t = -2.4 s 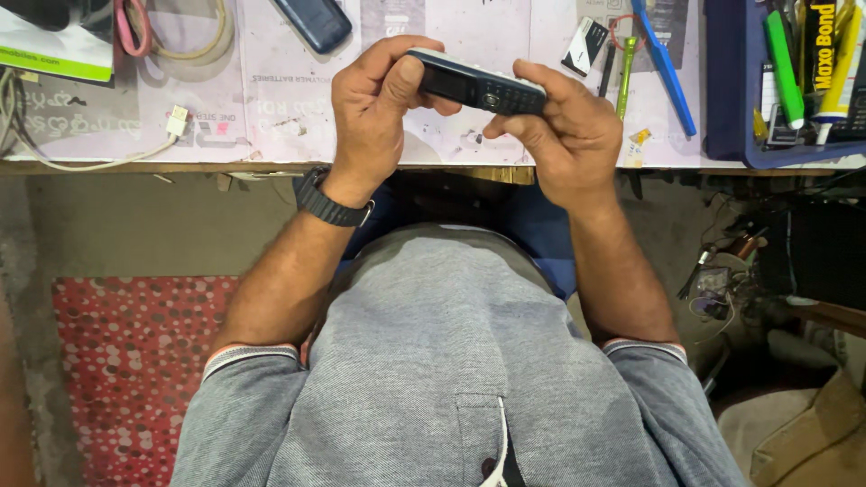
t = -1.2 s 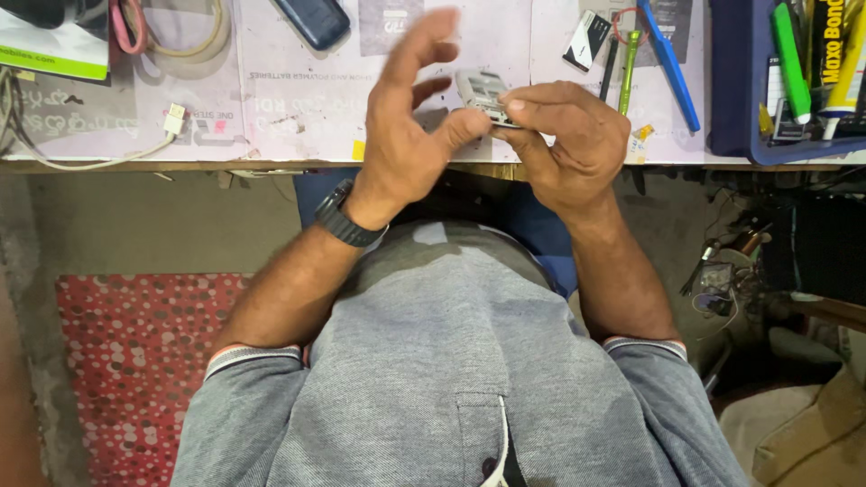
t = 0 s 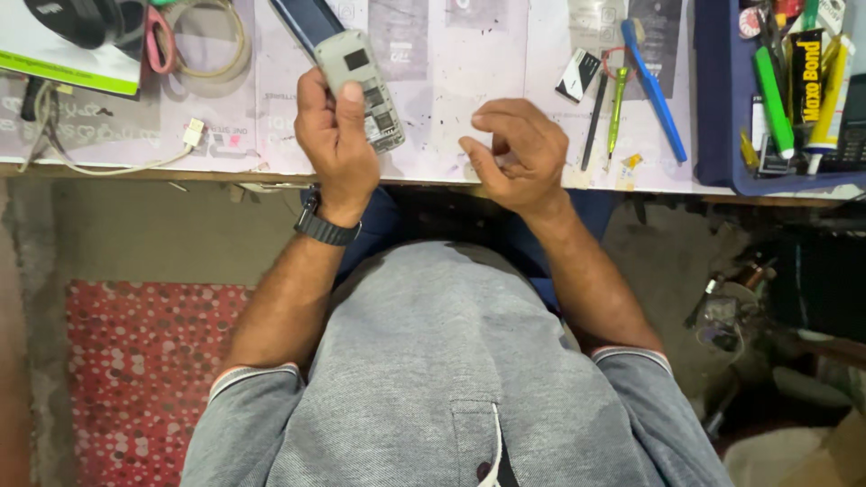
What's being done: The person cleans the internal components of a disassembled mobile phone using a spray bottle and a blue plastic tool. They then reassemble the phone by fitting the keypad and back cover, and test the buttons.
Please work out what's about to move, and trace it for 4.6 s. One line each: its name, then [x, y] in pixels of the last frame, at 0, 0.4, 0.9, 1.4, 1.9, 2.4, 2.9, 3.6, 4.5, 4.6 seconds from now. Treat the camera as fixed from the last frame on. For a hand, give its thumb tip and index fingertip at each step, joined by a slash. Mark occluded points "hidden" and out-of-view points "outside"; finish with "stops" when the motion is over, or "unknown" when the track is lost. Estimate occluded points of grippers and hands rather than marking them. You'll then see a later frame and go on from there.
dark blue keypad phone with open grey back: [360, 91] [340, 81] [357, 83] [377, 104] [375, 111] [357, 98] [369, 102] [373, 104] [365, 77] [368, 81]
black and white phone battery: [578, 74] [578, 74] [578, 74] [578, 74] [539, 85] [534, 87] [489, 113] [383, 121] hidden hidden
left hand: [354, 87]/[354, 71] [330, 71]/[326, 59] [355, 72]/[356, 60] [368, 101]/[363, 85] [375, 115]/[352, 59] [345, 99]/[357, 86] [335, 83]/[391, 90] [314, 70]/[399, 86] [362, 92]/[356, 59] [366, 96]/[356, 64]
right hand: [466, 136]/[480, 123] [445, 132]/[456, 128] [432, 127]/[441, 127] [445, 129]/[452, 129] [546, 108]/[560, 65] [517, 99]/[523, 70] [497, 93]/[476, 76] [378, 118]/[379, 99] [401, 121]/[394, 94] [406, 118]/[398, 94]

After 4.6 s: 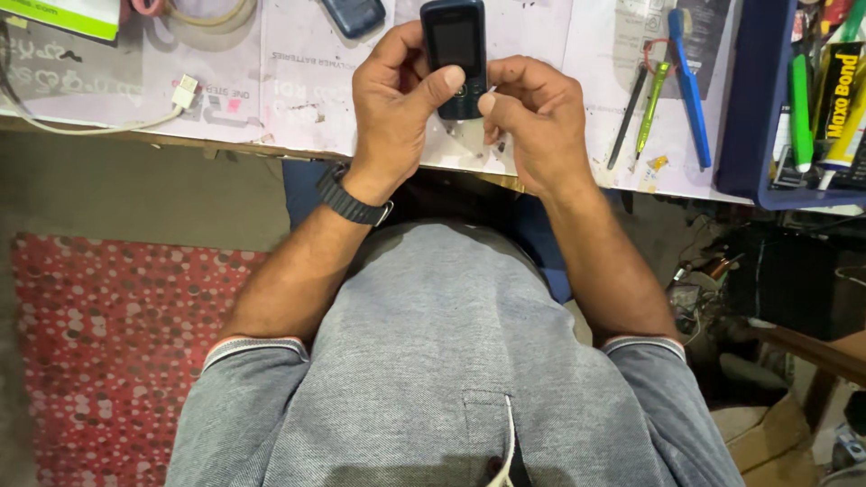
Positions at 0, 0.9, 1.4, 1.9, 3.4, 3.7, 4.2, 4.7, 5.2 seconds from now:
dark blue keypad phone with open grey back: [456, 58] [473, 66] [472, 67] [471, 66] [471, 68] [470, 67] [445, 67] [453, 74] [461, 77]
left hand: [457, 75]/[447, 39] [458, 95]/[467, 22] [460, 94]/[469, 32] [460, 95]/[470, 33] [457, 97]/[470, 38] [458, 91]/[465, 28] [475, 92]/[463, 16] [431, 61]/[487, 57] [462, 80]/[489, 49]
right hand: [487, 101]/[481, 75] [499, 92]/[495, 82] [497, 94]/[492, 82] [497, 96]/[491, 83] [495, 100]/[491, 85] [490, 101]/[490, 82] [461, 121]/[462, 85] [453, 129]/[469, 76] [459, 123]/[471, 87]

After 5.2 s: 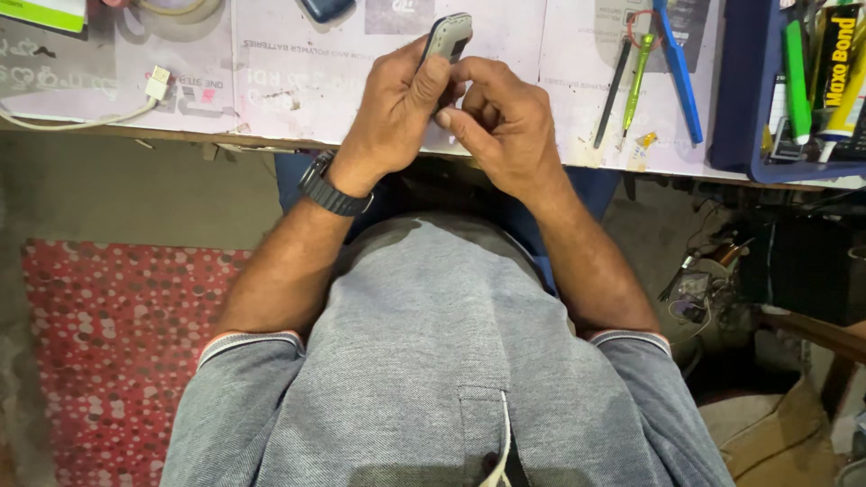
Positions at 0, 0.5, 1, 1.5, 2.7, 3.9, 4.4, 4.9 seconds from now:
dark blue keypad phone with open grey back: [442, 64] [444, 65] [437, 64] [445, 69] [395, 58] [456, 73] stops
small green precision screwdriver: [636, 85] [636, 85] [636, 85] [636, 85] [636, 85] [677, 79] outside outside
left hand: [440, 66]/[470, 33] [441, 62]/[473, 45] [427, 63]/[469, 50] [440, 64]/[472, 60] [387, 41]/[417, 32] unknown
right hand: [443, 111]/[453, 73] [429, 125]/[449, 96] [432, 116]/[443, 75] [433, 122]/[452, 86] [661, 57]/[668, 45] [663, 86]/[677, 89] outside outside

